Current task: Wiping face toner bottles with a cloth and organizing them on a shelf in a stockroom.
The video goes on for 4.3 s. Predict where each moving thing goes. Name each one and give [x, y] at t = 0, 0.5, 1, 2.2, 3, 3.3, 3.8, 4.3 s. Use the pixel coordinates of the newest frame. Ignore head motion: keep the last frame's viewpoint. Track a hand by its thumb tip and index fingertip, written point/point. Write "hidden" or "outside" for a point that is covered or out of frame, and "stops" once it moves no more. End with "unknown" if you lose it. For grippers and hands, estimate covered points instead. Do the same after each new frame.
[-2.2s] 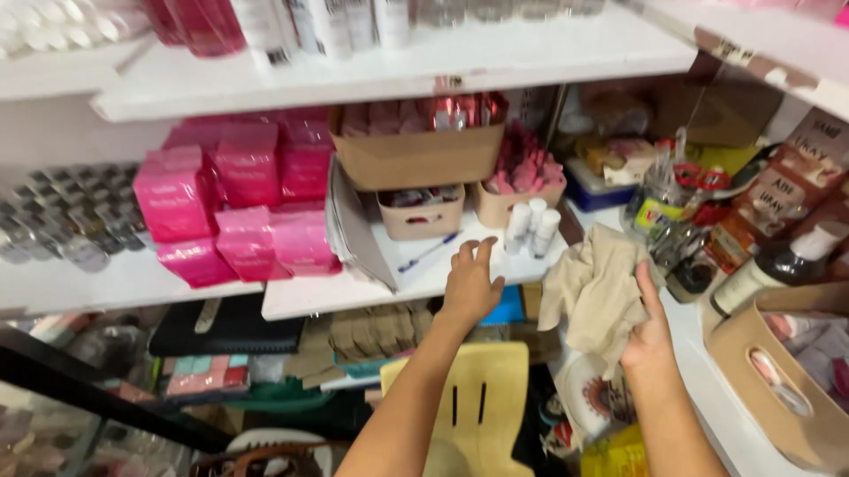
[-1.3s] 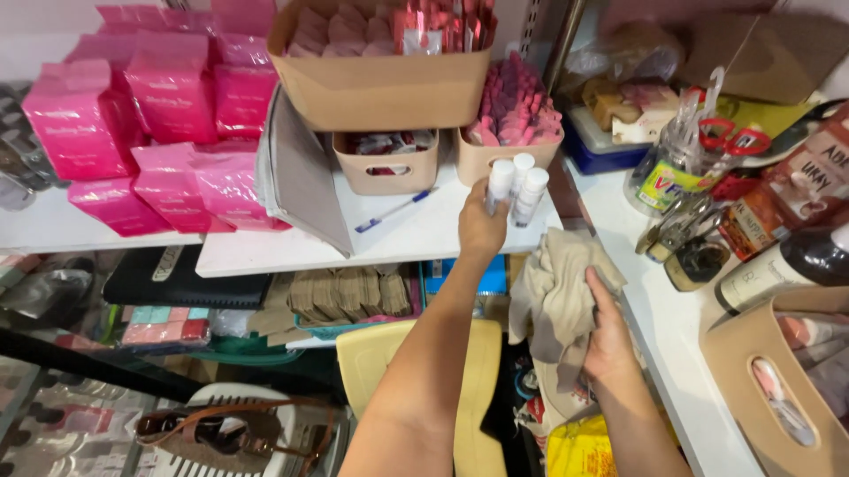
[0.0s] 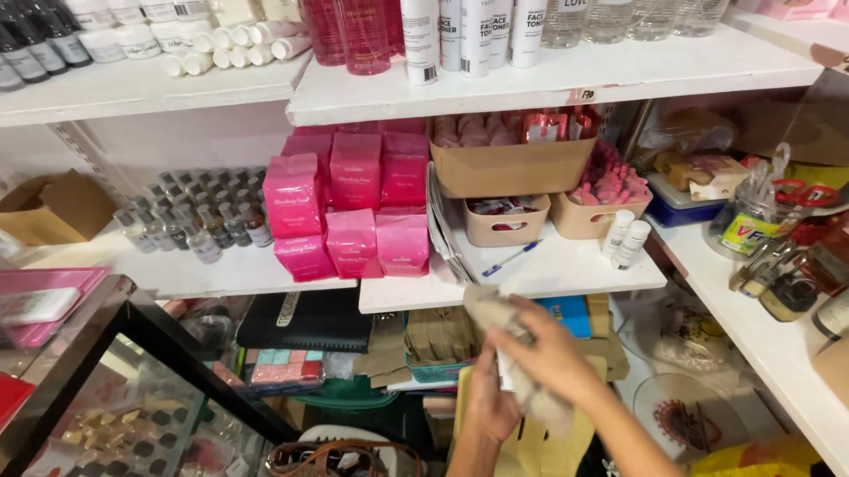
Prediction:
beige cloth: [511, 347] [525, 431] [495, 316] [665, 30] [615, 73] [623, 78] [791, 248] [703, 302]
white face toner bottle: [501, 364] [501, 352] hidden outside [534, 7] [547, 30] stops
left hand: [488, 336]/[515, 328] [493, 338]/[510, 340] [488, 335]/[511, 323] [563, 18]/outside [529, 71]/[503, 49] [536, 73]/[517, 50] [594, 253]/[586, 211] [632, 278]/[605, 249]
right hand: [501, 331]/[504, 308] [543, 470]/[527, 428] [491, 345]/[493, 313] [650, 76]/[668, 4] [557, 80]/[581, 49] [583, 88]/[595, 32] outside/[808, 208] [724, 285]/[711, 276]

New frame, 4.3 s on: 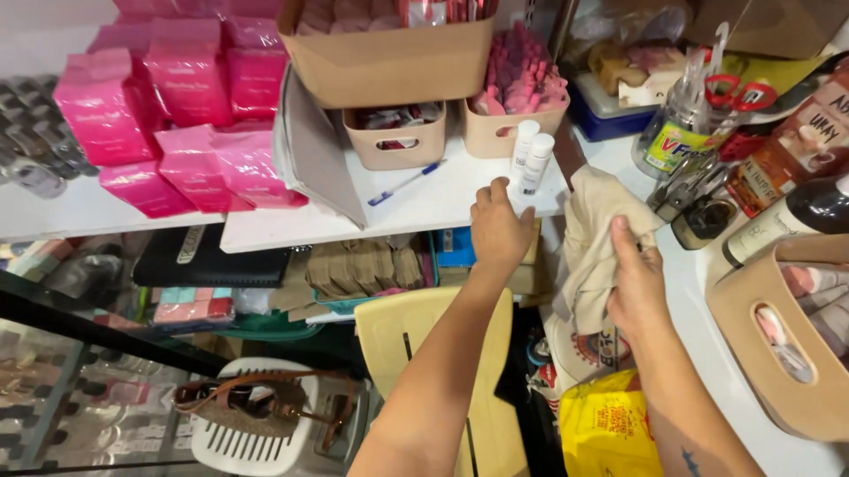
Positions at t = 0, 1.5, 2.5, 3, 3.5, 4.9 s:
beige cloth: [597, 241] [444, 307] [405, 373] [385, 266] [439, 370] [388, 272]
white face toner bottle: [536, 163] [441, 263] [383, 288] [389, 275] [394, 263] hidden
left hand: [532, 213]/[505, 180] [434, 282]/[455, 277] [361, 264]/[394, 277] [399, 266]/[432, 258] [378, 248]/[406, 240] [407, 260]/[427, 255]
right hand: [618, 222]/[611, 210] [452, 351]/[442, 313] [404, 393]/[402, 358] [380, 273]/[390, 235] [430, 359]/[416, 308] [384, 310]/[390, 269]

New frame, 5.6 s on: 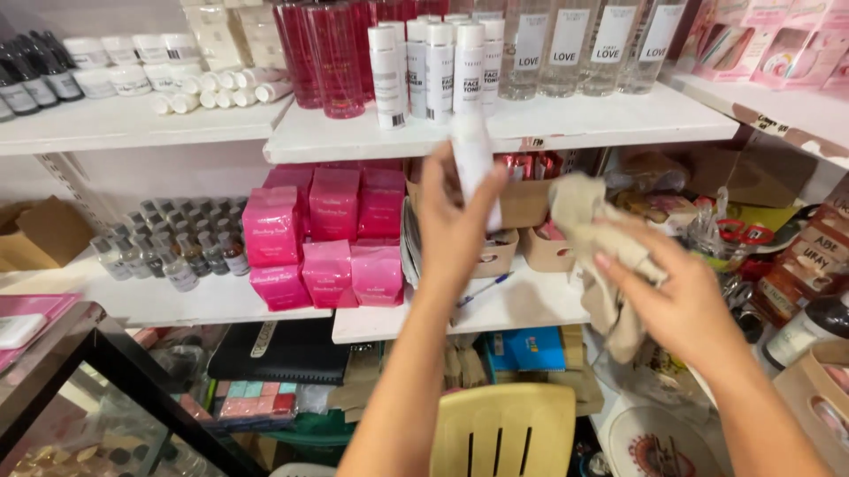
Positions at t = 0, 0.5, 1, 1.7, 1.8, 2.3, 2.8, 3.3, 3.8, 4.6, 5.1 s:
beige cloth: [600, 258] [533, 121] [539, 139] [685, 318] [670, 322] [653, 326] [643, 318] [633, 309] [590, 323] [443, 352] [527, 432]
white face toner bottle: [475, 166] [438, 75] [440, 66] [438, 104] stops
white face toner bottle: [586, 261] [586, 261] [586, 261] [586, 261] [586, 261] [586, 261] [588, 260] [598, 267] [565, 299] [508, 337] [467, 363]
left hand: [503, 172]/[466, 143] [458, 97]/[417, 63] [458, 112]/[424, 91] [549, 290]/[530, 254] [561, 302]/[542, 266] [589, 297]/[568, 268] [598, 277]/[571, 254] [599, 281]/[585, 263] [559, 312]/[560, 301] [447, 371]/[476, 360] [456, 359]/[477, 362]
right hand: [599, 266]/[600, 222] [524, 86]/[548, 52] [528, 126]/[537, 79] [737, 285]/[689, 268] [715, 295]/[676, 287] [681, 300]/[657, 292] [663, 294]/[641, 287] [641, 281]/[639, 271] [582, 321]/[582, 307] [448, 378]/[440, 344] [546, 406]/[530, 404]

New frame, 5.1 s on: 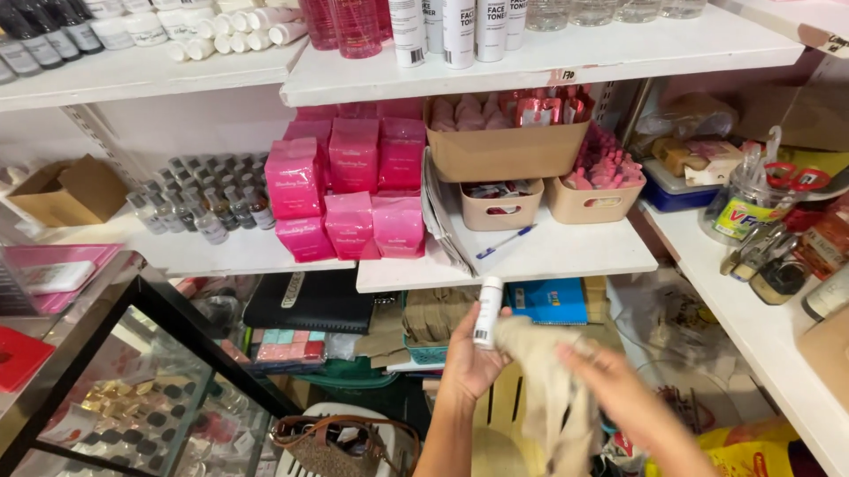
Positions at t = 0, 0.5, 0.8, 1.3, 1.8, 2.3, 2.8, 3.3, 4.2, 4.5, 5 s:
beige cloth: [547, 378] [485, 300] [540, 386] [500, 286] [565, 379] [476, 302] [534, 374] [487, 292] [521, 223] stops
white face toner bottle: [487, 313] [497, 304] [503, 298] [502, 302] [501, 306] [490, 305] [480, 304] [481, 282] [484, 237] [420, 165] outside
left hand: [475, 310]/[497, 312] [479, 316]/[501, 306] [494, 301]/[506, 292] [491, 297]/[517, 289] [489, 300]/[499, 289] [469, 319]/[493, 306] [468, 288]/[491, 292] [477, 299]/[501, 291] [486, 226]/[493, 225] [449, 163]/[432, 160] outside
right hand: [567, 353]/[550, 352] [483, 331]/[486, 296] [531, 377]/[525, 348] [493, 296]/[502, 261] [569, 363]/[573, 343] [463, 333]/[469, 295] [541, 357]/[535, 339] [480, 312]/[485, 283] [509, 246]/[506, 210] [467, 202]/[469, 144] [418, 37]/outside

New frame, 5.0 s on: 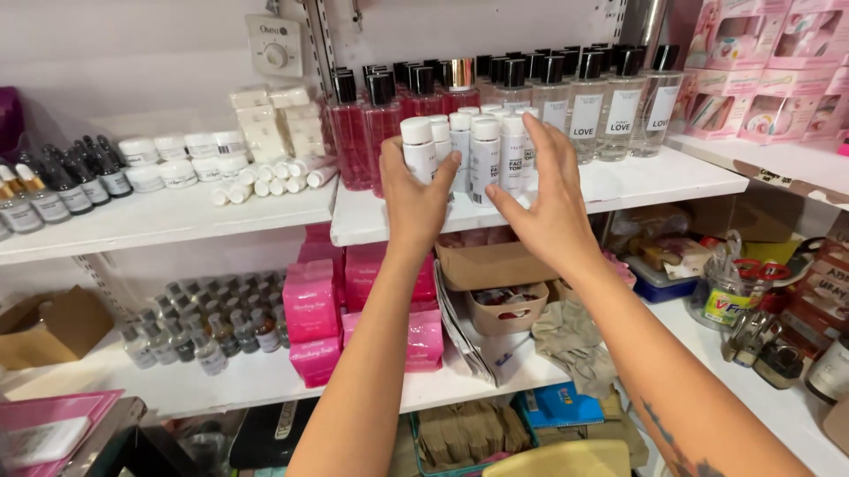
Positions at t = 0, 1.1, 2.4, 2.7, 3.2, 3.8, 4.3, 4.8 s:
white face toner bottle: [512, 156] [511, 147] [505, 155] [501, 155] [501, 159] [491, 159] [482, 162] [477, 157]
white face toner bottle: [419, 152] [417, 152] [417, 158] [420, 156] [406, 160] [412, 161] [402, 158] [390, 154]
left hand: [456, 155]/[418, 143] [439, 173]/[407, 143] [448, 177]/[423, 154] [456, 172]/[430, 155] [434, 175]/[423, 162] [430, 175]/[412, 155] [418, 166]/[396, 147] [411, 162]/[391, 150]
right hand: [491, 194]/[529, 115] [458, 192]/[537, 112] [480, 189]/[488, 172] [477, 192]/[487, 173] [476, 192]/[486, 171] [446, 189]/[465, 177] [446, 191]/[462, 171] [435, 188]/[473, 171]

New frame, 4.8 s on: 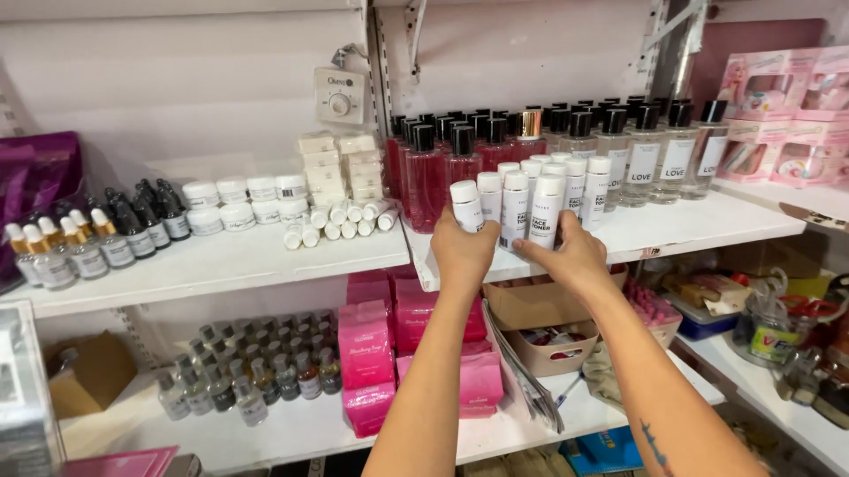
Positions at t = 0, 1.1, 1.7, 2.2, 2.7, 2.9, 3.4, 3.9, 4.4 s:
white face toner bottle: [545, 212] [547, 209] [541, 204] [532, 212] [466, 200] [386, 192] [239, 209] [218, 201] [232, 211]
white face toner bottle: [515, 211] [515, 211] [515, 211] [500, 212] [447, 192] [375, 188] [248, 202] [232, 183] [246, 207]
white face toner bottle: [467, 212] [465, 210] [469, 206] [466, 212] [384, 199] [303, 195] [184, 214] stops
white face toner bottle: [490, 197] [490, 197] [490, 197] [483, 204] [415, 188] [337, 180] [216, 205] [211, 210] [216, 215]
left hand: [491, 221]/[465, 208] [497, 224]/[470, 208] [501, 232]/[446, 208] [495, 238]/[471, 221] [413, 225]/[394, 205] [331, 219]/[315, 200] [214, 237]/[205, 221] [212, 239]/[198, 225] [209, 240]/[193, 224]
right hand: [515, 246]/[548, 228] [528, 245]/[540, 224] [524, 234]/[527, 213] [507, 241]/[510, 222] [433, 232]/[433, 209] [354, 229]/[355, 206] [214, 244]/[232, 203] [214, 234]/[227, 172] [223, 243]/[242, 194]

